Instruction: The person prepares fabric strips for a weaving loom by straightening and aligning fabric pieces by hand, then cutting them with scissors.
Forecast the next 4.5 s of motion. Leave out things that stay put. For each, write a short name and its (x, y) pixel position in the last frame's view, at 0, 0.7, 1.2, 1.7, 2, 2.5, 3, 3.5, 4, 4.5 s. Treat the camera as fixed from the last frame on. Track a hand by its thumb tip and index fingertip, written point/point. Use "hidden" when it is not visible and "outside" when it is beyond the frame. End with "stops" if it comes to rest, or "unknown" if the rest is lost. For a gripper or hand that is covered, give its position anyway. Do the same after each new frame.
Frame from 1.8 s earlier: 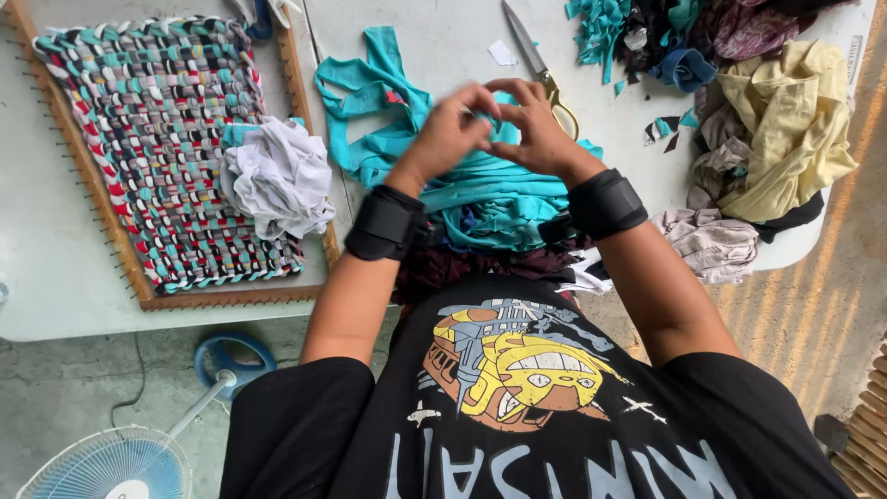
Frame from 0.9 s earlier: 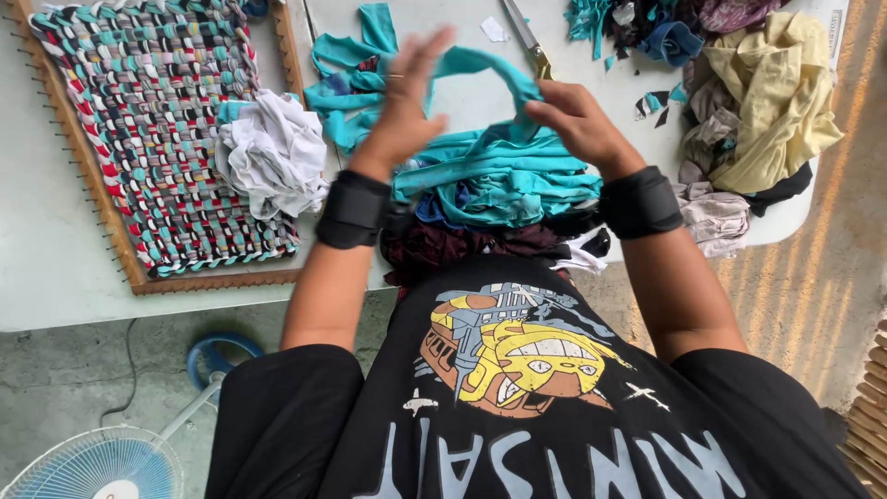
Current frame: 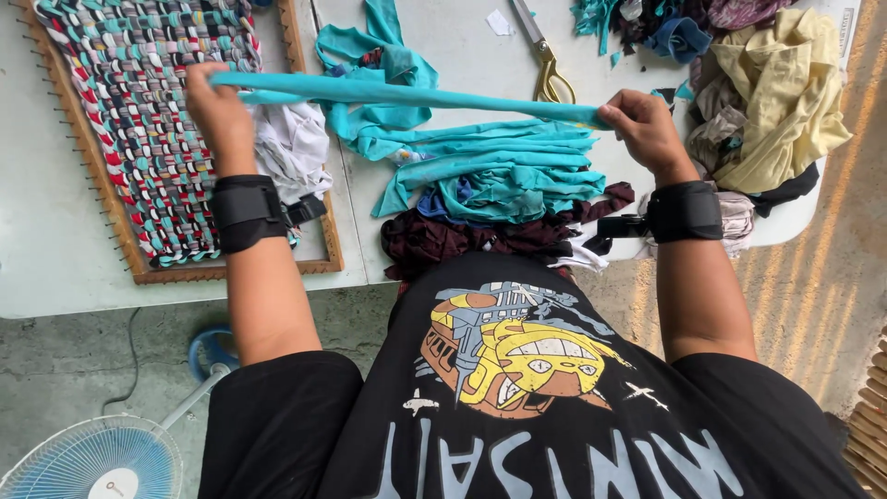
long turquoise fabric strip: (416, 96) (538, 118) (515, 110) (540, 131) (529, 133) (551, 124) (457, 103) (455, 100) (467, 116) (551, 65)
left hand: (221, 80)/(215, 63) (522, 116)/(523, 118) (525, 135)/(527, 92) (494, 109)/(493, 122) (459, 116)/(459, 127) (547, 141)/(545, 111) (455, 104)/(455, 99) (396, 84)/(405, 77) (261, 60)/(295, 69) (405, 113)/(405, 124)
right hand: (600, 108)/(602, 120) (559, 117)/(561, 91) (523, 120)/(525, 104) (601, 120)/(604, 109) (601, 135)/(605, 129) (575, 124)/(589, 112) (567, 125)/(567, 106) (494, 100)/(479, 91) (625, 91)/(618, 94) (749, 18)/outside

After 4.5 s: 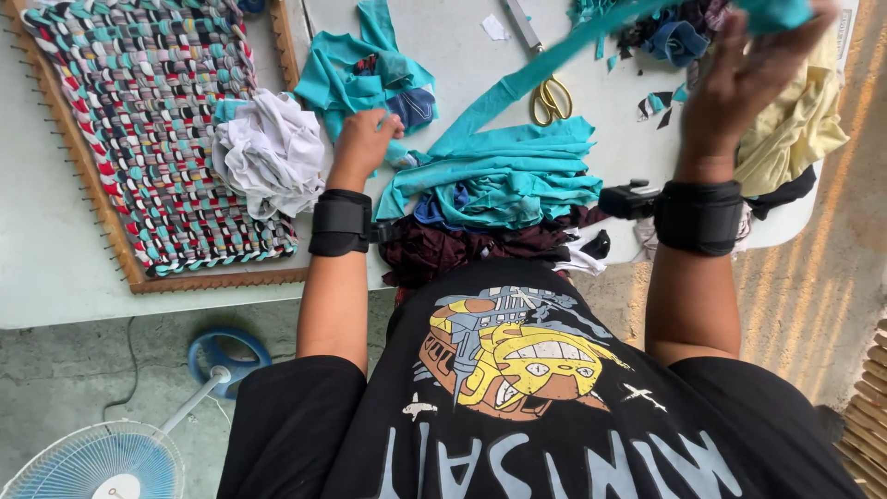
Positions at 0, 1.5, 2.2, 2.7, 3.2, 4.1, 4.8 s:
long turquoise fabric strip: (541, 67) (569, 97) (497, 114) (482, 137) (477, 130) (477, 113) (497, 104)
left hand: (396, 114)/(397, 125) (481, 158)/(483, 144) (432, 158)/(433, 146) (463, 154)/(465, 142) (469, 136)/(465, 127) (479, 129)/(463, 101) (490, 111)/(488, 113)
right hand: (735, 19)/outside (677, 23)/(662, 40) (547, 138)/(546, 95) (500, 134)/(491, 105) (485, 139)/(480, 120) (494, 100)/(495, 108) (503, 105)/(502, 99)

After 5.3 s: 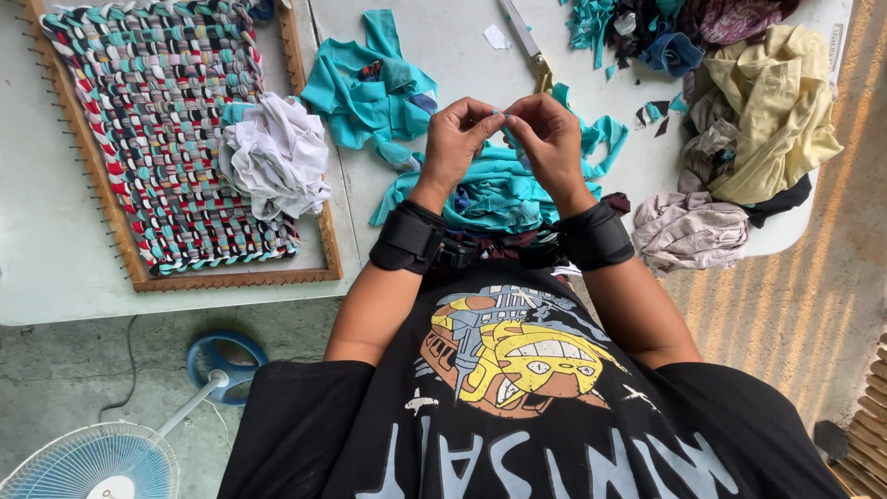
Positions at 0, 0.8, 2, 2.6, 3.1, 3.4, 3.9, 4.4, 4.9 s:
right hand: (507, 119)/(510, 117) (517, 103)/(520, 108) (493, 144)/(496, 136) (507, 122)/(510, 120) (506, 127)/(502, 113) (510, 123)/(513, 116) (501, 117)/(505, 110) (507, 124)/(513, 116) (509, 121)/(507, 116)

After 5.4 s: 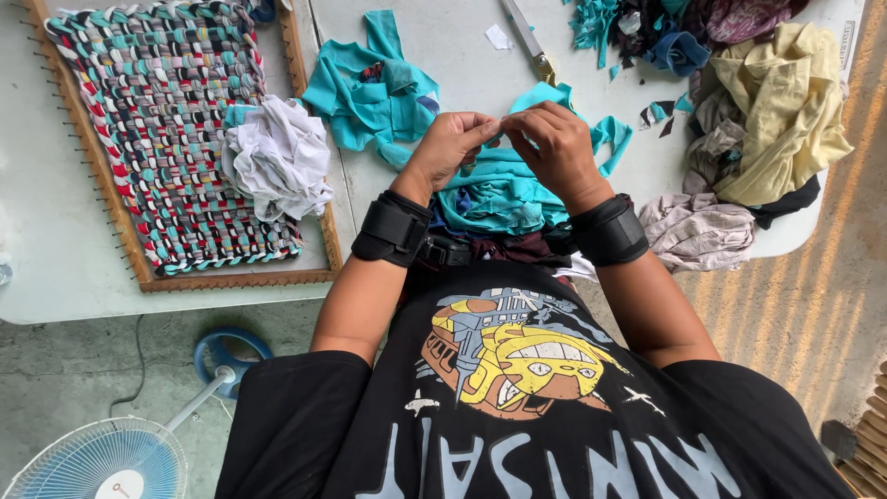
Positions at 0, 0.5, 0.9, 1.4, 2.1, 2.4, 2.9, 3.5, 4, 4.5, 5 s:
long turquoise fabric strip: (504, 128) (505, 123) (506, 121) (500, 121) (505, 134) (504, 141) (501, 144) (506, 150) (504, 149) (506, 149) (499, 142)
left hand: (494, 122)/(501, 129) (505, 122)/(499, 124) (501, 115)/(500, 117) (494, 105)/(488, 101) (504, 115)/(497, 112) (507, 134)/(491, 131) (493, 139)/(488, 138) (501, 147)/(497, 161) (497, 156)/(501, 168) (501, 152)/(503, 159) (451, 128)/(453, 134)
right hand: (510, 127)/(508, 122) (512, 119)/(519, 116) (514, 122)/(520, 116) (512, 128)/(516, 125) (514, 119)/(501, 131) (505, 141)/(504, 155) (509, 147)/(513, 151) (500, 163)/(524, 154) (514, 156)/(527, 153) (503, 154)/(508, 144) (568, 154)/(565, 152)

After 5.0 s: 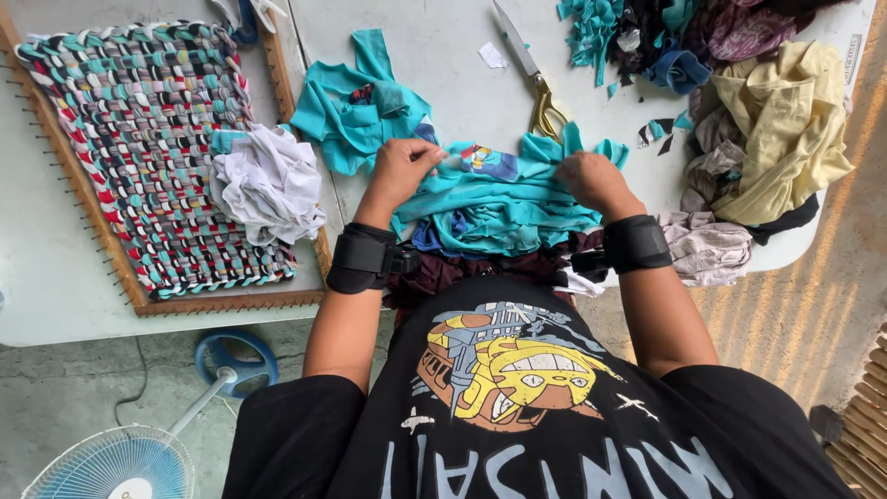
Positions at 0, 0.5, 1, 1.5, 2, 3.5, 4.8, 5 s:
gold-handled scissors: (538, 80) (536, 77) (523, 84) (484, 140) (490, 144) (512, 126) (552, 91) (557, 75)
long turquoise fabric strip: (492, 164) (482, 155) (474, 144) (468, 140) (473, 147) (490, 140) (478, 121) (471, 124)
left hand: (444, 154)/(445, 158) (444, 138)/(432, 128) (439, 121)/(436, 116) (457, 109)/(457, 107) (461, 111)/(462, 105) (469, 113)/(468, 106) (446, 131)/(436, 121) (424, 128)/(412, 115)
right hand: (561, 173)/(559, 171) (542, 132)/(549, 121) (547, 137)/(544, 90) (498, 198)/(497, 142) (499, 198)/(502, 146) (506, 177)/(523, 121) (549, 140)/(561, 99) (556, 120)/(563, 77)

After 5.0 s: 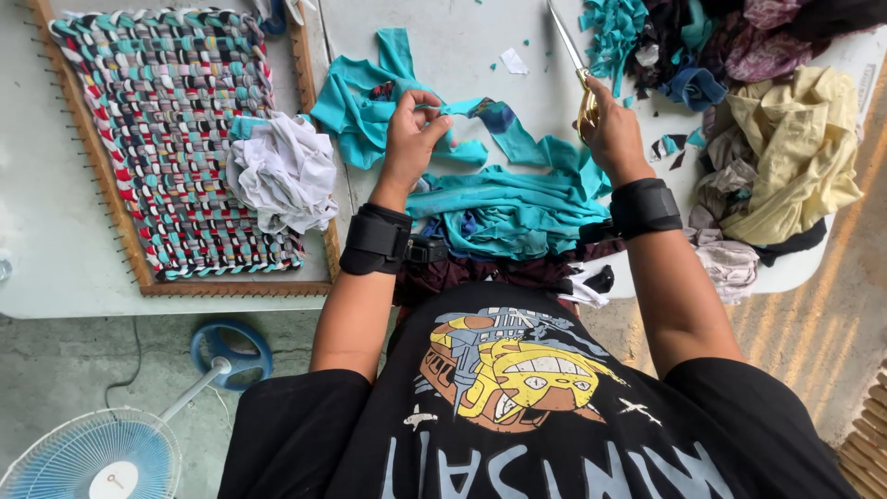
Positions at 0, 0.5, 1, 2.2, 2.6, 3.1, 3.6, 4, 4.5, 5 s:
long turquoise fabric strip: (496, 118) (497, 96) (471, 99) (507, 144) (450, 138) (484, 136) (506, 137) (470, 153) (470, 164) (556, 155)
left hand: (449, 119)/(439, 106) (462, 92)/(473, 68) (347, 53)/(364, 61) (456, 119)/(459, 129) (270, 101)/(278, 112) (491, 164)/(517, 114) (425, 135)/(431, 129) (378, 166)/(384, 164) (384, 186)/(386, 177) (555, 142)/(580, 127)
right hand: (578, 121)/(587, 78) (545, 129)/(567, 54) (545, 156)/(552, 152) (566, 154)/(569, 155) (602, 166)/(602, 167) (542, 169)/(537, 161) (584, 150)/(580, 152) (544, 149)/(548, 146) (555, 156)/(549, 148) (565, 142)/(564, 135)

